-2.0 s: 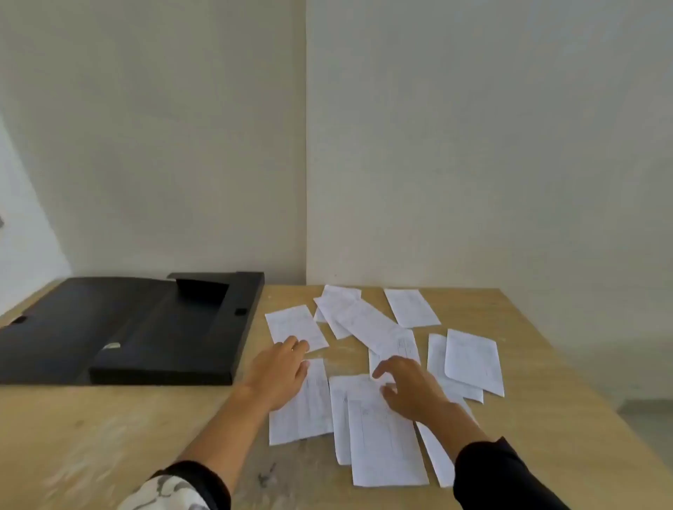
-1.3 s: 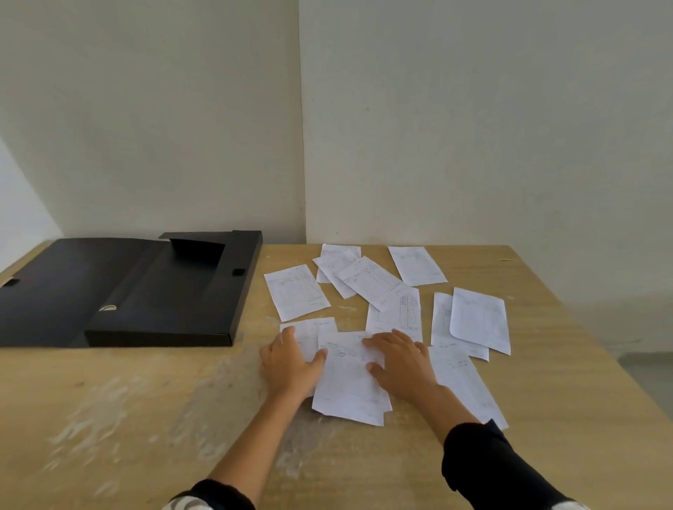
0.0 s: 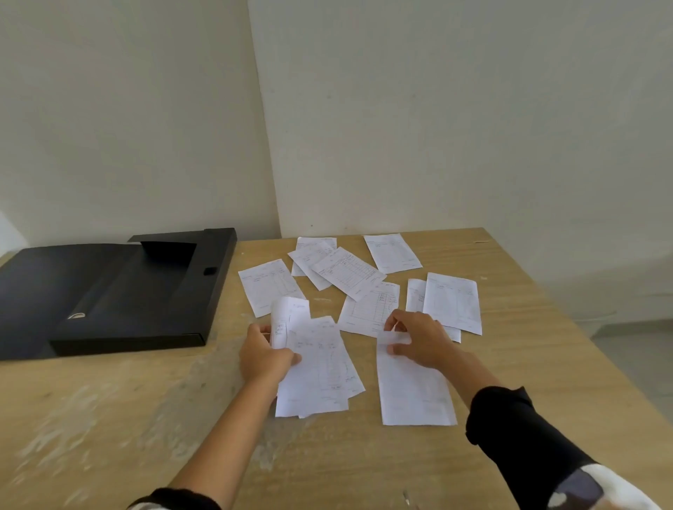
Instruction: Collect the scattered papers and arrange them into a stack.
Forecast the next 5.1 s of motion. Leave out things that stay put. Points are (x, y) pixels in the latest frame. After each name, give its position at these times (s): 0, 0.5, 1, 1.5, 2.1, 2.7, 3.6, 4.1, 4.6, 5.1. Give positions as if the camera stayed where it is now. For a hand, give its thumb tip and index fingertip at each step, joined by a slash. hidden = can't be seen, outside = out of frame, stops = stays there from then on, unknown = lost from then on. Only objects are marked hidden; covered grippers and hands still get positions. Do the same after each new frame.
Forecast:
stack of white papers: (316, 365) (328, 354) (360, 316) (377, 323) (358, 316) (331, 303) (329, 286) (343, 284) (343, 279) (332, 275)
white paper slip: (413, 381) (337, 334) hidden hidden hidden hidden hidden hidden hidden hidden
white paper slip: (453, 303) (453, 303) (453, 303) (421, 299) (406, 308) (395, 270) (395, 268) (381, 271) hidden hidden
white paper slip: (421, 303) (421, 303) (403, 305) hidden hidden hidden hidden hidden hidden hidden
white paper slip: (348, 272) (348, 272) (348, 272) (348, 272) (347, 260) (316, 237) (346, 234) (363, 229) hidden hidden
left hand: (301, 354)/(277, 328) (323, 341)/(296, 311) (339, 304)/(339, 298) (371, 319)/(347, 295) (343, 301)/(339, 289) (319, 296)/(315, 279) (320, 280)/(318, 262) (328, 273)/(319, 262) (326, 278)/(322, 257) (303, 293)/(302, 271)
right hand: (385, 349)/(387, 332) (339, 306)/(339, 297) (409, 299)/(403, 290) (412, 306)/(415, 298) (404, 309)/(418, 298) (406, 281)/(401, 269) (404, 284)/(411, 267) (389, 259)/(366, 259) (362, 284)/(366, 263) (350, 274)/(350, 261)

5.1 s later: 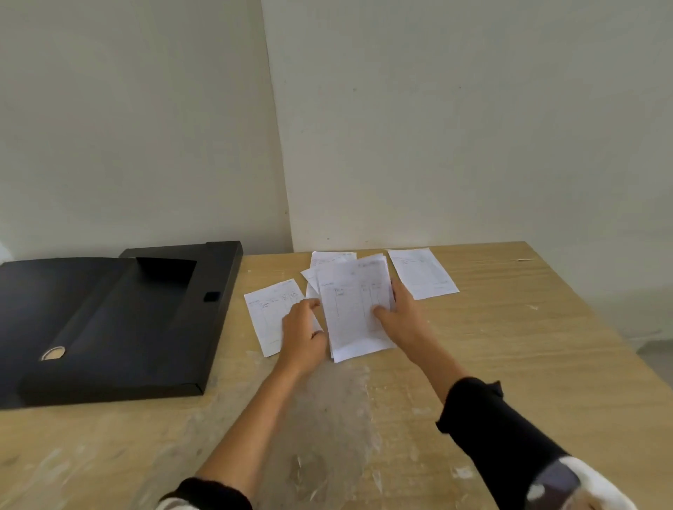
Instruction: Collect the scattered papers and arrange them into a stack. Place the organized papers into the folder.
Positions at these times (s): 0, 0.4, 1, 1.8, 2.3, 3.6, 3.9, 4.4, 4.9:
stack of white papers: (356, 307) (326, 285) (338, 274) (367, 288) (361, 275) (365, 290) (369, 287) (369, 278) (364, 276)
white paper slip: (277, 315) (279, 306) (283, 300) (357, 301) hidden hidden hidden hidden hidden
left hand: (322, 328)/(320, 300) (289, 327)/(264, 298) (270, 317)/(261, 299) (344, 307)/(331, 291) (345, 291)/(332, 273) (349, 294)/(347, 279) (355, 289)/(353, 276) (346, 292)/(350, 287) (338, 291)/(343, 294)
right hand: (378, 306)/(377, 290) (349, 285)/(357, 267) (357, 268)/(360, 269) (388, 281)/(406, 273) (377, 282)/(378, 268) (400, 293)/(385, 246) (405, 285)/(390, 248) (388, 293)/(382, 272) (377, 295)/(376, 287)

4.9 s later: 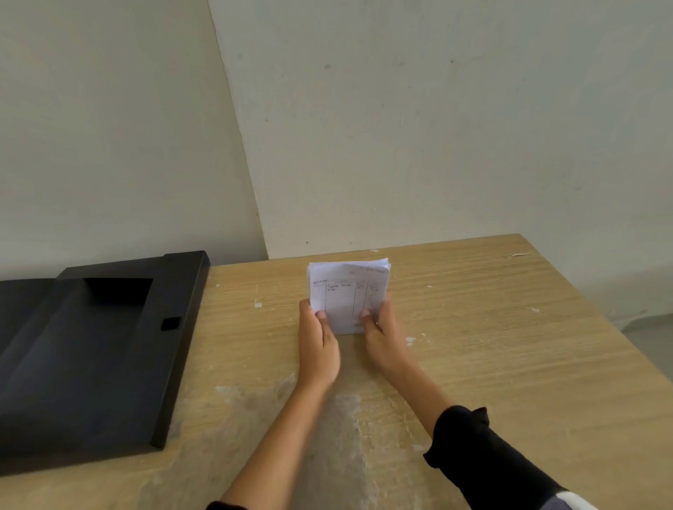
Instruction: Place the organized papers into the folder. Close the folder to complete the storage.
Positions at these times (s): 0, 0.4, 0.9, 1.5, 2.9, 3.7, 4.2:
black box folder: (86, 360) (86, 360) (86, 360) (86, 360) (86, 360) (150, 317) (176, 324)
stack of white papers: (349, 297) (300, 313) outside (48, 342) (18, 383) (18, 383) hidden
left hand: (320, 309)/(326, 312) (272, 315)/(283, 303) (39, 364)/(43, 348) (79, 348)/(87, 333) outside outside outside
right hand: (365, 310)/(363, 301) (330, 317)/(323, 297) (113, 347)/(125, 326) (133, 350)/(137, 337) (57, 422)/(78, 399) (126, 346)/(135, 337) (151, 361)/(169, 334)

